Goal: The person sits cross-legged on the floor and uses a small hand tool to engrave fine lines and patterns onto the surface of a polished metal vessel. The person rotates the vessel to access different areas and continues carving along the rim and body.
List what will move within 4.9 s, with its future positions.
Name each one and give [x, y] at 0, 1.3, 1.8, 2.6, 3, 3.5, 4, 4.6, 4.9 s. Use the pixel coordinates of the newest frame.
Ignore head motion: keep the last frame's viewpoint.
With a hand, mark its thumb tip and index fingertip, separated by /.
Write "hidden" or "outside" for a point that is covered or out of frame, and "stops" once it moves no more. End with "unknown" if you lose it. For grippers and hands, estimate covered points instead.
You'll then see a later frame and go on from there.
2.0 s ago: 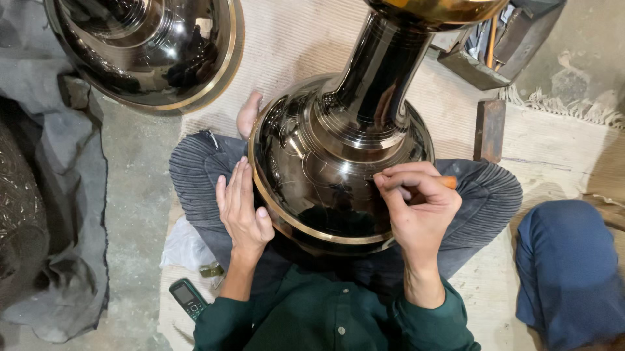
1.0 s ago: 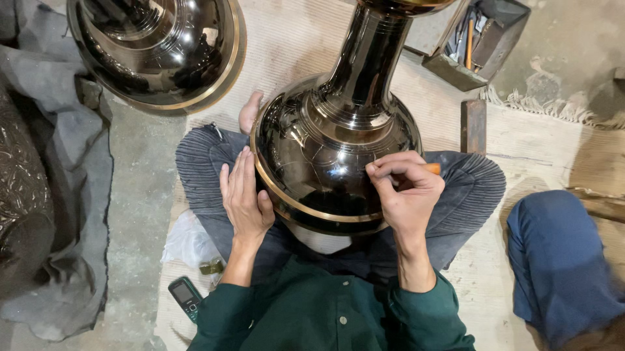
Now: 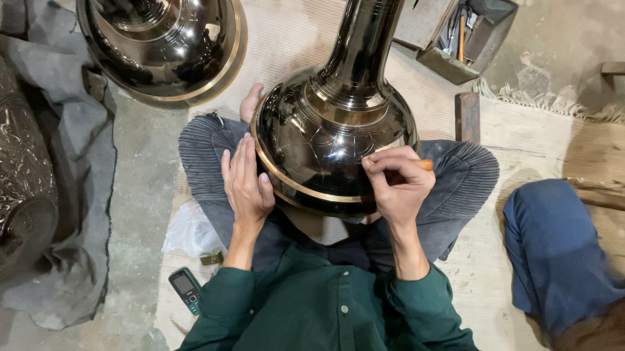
orange-handled engraving tool: [405, 165] [397, 193] [405, 181] [396, 184] [395, 186] [387, 182] [387, 182] [378, 182] [381, 182]
left hand: [264, 169]/[248, 136] [265, 167]/[248, 135] [266, 167]/[250, 134] [305, 207]/[247, 140] stops
right hand: [365, 160]/[370, 167] [360, 186]/[364, 196] [368, 164]/[376, 167] [363, 157]/[368, 162] [362, 162]/[366, 170] [358, 150]/[360, 158] [358, 151]/[359, 160] [347, 151]/[349, 159] [352, 148]/[354, 156]

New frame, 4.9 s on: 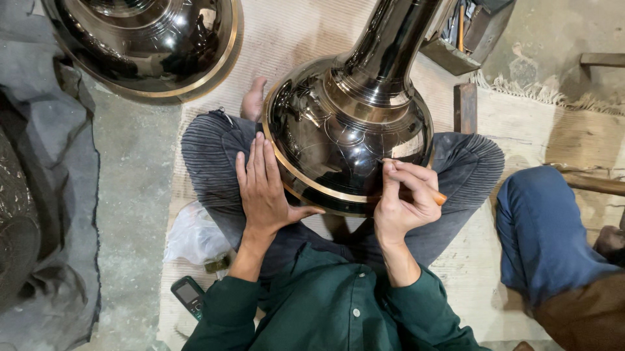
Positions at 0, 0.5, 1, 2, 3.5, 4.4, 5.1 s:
glossy dark long-necked metal vase with gold bands: [361, 105] [361, 107] [361, 108] [361, 105] [358, 102] [347, 96] [346, 101]
orange-handled engraving tool: [421, 185] [417, 187] [412, 189] [406, 189] [396, 189] [416, 118] [420, 117]
left hand: [326, 210]/[264, 141] [328, 209]/[264, 141] [327, 209]/[264, 142] [327, 205]/[265, 138] [322, 201]/[259, 134] [309, 199]/[249, 131] [308, 199]/[247, 128]
right hand: [387, 151]/[392, 159] [380, 165]/[383, 174] [373, 169]/[376, 177] [367, 171]/[369, 180] [364, 184]/[361, 191] [382, 139]/[380, 112] [382, 139]/[409, 141]

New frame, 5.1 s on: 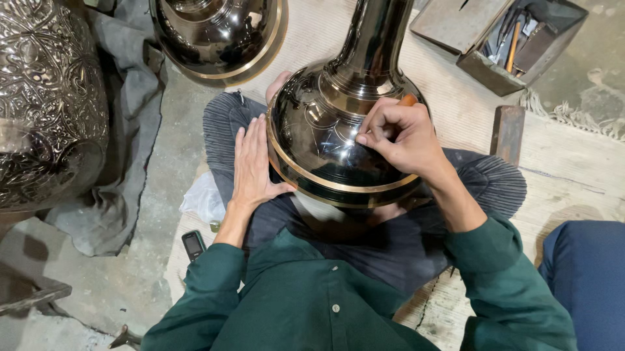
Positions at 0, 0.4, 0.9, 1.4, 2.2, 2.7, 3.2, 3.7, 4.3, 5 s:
glossy dark long-necked metal vase with gold bands: [353, 104] [353, 106] [352, 105] [355, 103] [357, 104] [357, 103] [358, 101] [359, 101] [359, 97] [360, 85]
orange-handled engraving tool: [391, 114] [391, 117] [399, 125] [407, 131] [415, 145] [421, 151] [423, 160] [424, 171] [436, 179] [402, 211]
left hand: [301, 189]/[260, 117] [301, 190]/[259, 117] [300, 189]/[259, 116] [301, 189]/[259, 115] [301, 189]/[260, 116] [301, 185]/[260, 115] [303, 185]/[261, 114] [304, 186]/[261, 114] [305, 187]/[261, 115] [288, 159]/[261, 109]
right hand: [350, 132]/[375, 137] [356, 137]/[385, 142] [362, 142]/[396, 150] [371, 148]/[403, 158] [376, 155]/[407, 172] [382, 156]/[406, 176] [383, 162]/[406, 182] [382, 169]/[404, 190] [401, 175]/[416, 191] [409, 177]/[403, 186]

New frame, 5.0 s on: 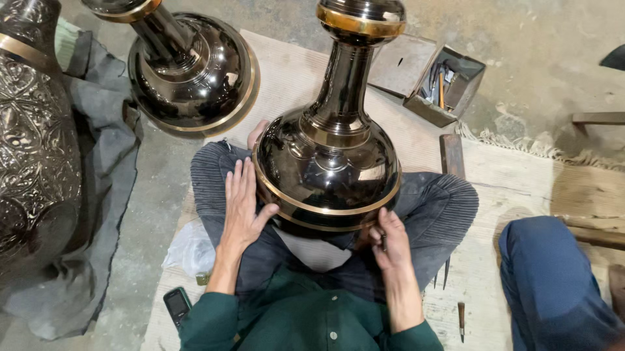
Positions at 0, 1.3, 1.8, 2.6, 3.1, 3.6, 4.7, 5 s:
orange-handled engraving tool: [384, 239] [396, 186] [390, 202] [383, 205] [380, 206] [378, 206] [371, 204] [372, 205]
left hand: [279, 205]/[248, 161] [260, 183]/[256, 166] stops
right hand: [384, 208]/[381, 216] [371, 187]/[380, 176] [362, 183]/[371, 181] [356, 185]/[359, 186] [353, 186]/[356, 190] [351, 189]/[353, 192] [342, 191]/[343, 196] [341, 192]/[342, 197]

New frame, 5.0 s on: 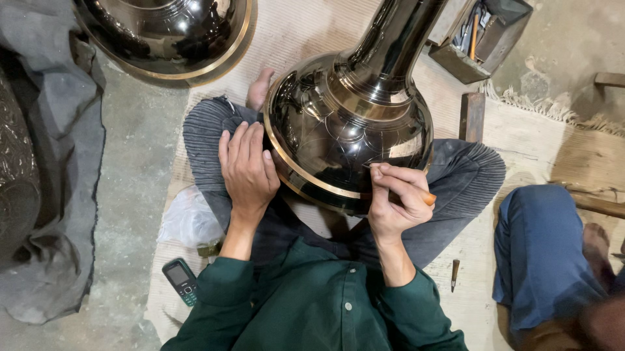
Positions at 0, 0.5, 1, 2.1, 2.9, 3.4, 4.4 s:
glossy dark long-necked metal vase with gold bands: [361, 105] [362, 106] [361, 105] [360, 102] [357, 99] [354, 100] [349, 101]
orange-handled engraving tool: [410, 187] [406, 189] [402, 191] [399, 190] [422, 124] [420, 119] [412, 118]
right hand: [372, 168]/[375, 176] [368, 174]/[371, 182] [364, 176]/[367, 183] [365, 180]/[364, 185] [397, 143]/[402, 100] [391, 143]/[388, 127] [382, 141]/[408, 146]

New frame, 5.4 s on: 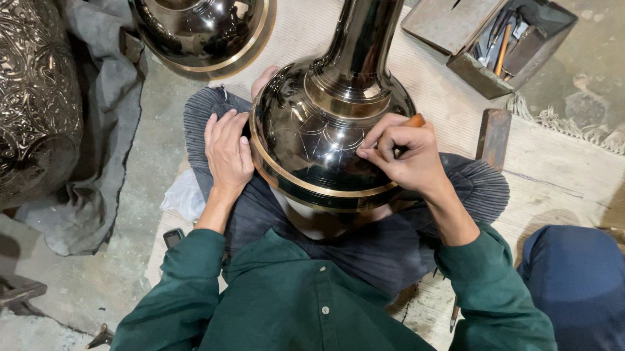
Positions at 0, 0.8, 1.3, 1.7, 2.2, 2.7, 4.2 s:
glossy dark long-necked metal vase with gold bands: [342, 104] [341, 102] [343, 101] [344, 100] [346, 101] [347, 99] [369, 92]
orange-handled engraving tool: [398, 132] [406, 142] [412, 152] [415, 158] [417, 170] [419, 179] [399, 212]
left hand: [246, 136]/[246, 116] [246, 135]/[246, 115] [247, 135]/[246, 114] [248, 133]/[247, 113] [250, 133]/[249, 113] [251, 132]/[250, 112] [411, 9]/outside
right hand: [362, 151]/[395, 161] [366, 155]/[397, 171] [371, 159]/[400, 178] [373, 163]/[399, 182] [377, 169]/[399, 190] [377, 174]/[394, 194] [408, 177]/[402, 180]

